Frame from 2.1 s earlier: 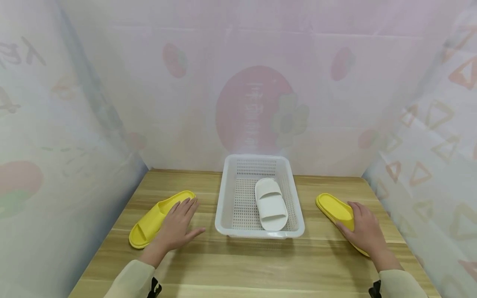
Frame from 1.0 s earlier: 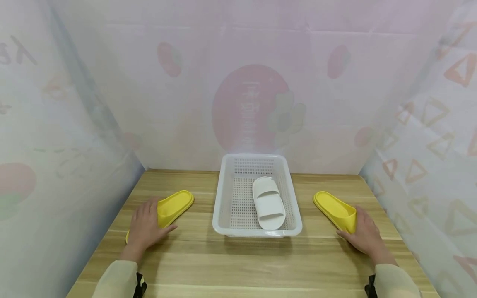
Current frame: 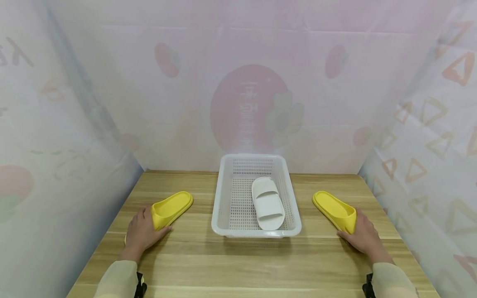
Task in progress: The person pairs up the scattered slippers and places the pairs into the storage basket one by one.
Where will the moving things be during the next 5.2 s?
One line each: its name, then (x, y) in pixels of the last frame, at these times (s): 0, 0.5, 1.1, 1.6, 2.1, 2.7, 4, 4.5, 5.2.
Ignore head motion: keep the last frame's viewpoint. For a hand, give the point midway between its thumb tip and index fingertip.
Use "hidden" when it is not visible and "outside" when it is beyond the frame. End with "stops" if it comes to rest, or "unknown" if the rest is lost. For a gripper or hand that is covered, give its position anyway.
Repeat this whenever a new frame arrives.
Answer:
yellow slipper: (159, 216) (158, 216) (159, 217) (158, 216) (159, 214) (159, 209) (169, 196) (177, 192) (193, 188)
yellow slipper: (345, 220) (346, 220) (346, 220) (348, 221) (349, 218) (348, 213) (345, 197) (341, 193) (329, 191)
left hand: (155, 216) (154, 217) (153, 218) (153, 216) (154, 214) (154, 208) (163, 199) (171, 195) (185, 192)
right hand: (338, 219) (339, 220) (340, 221) (342, 221) (344, 220) (344, 215) (341, 202) (338, 199) (328, 196)

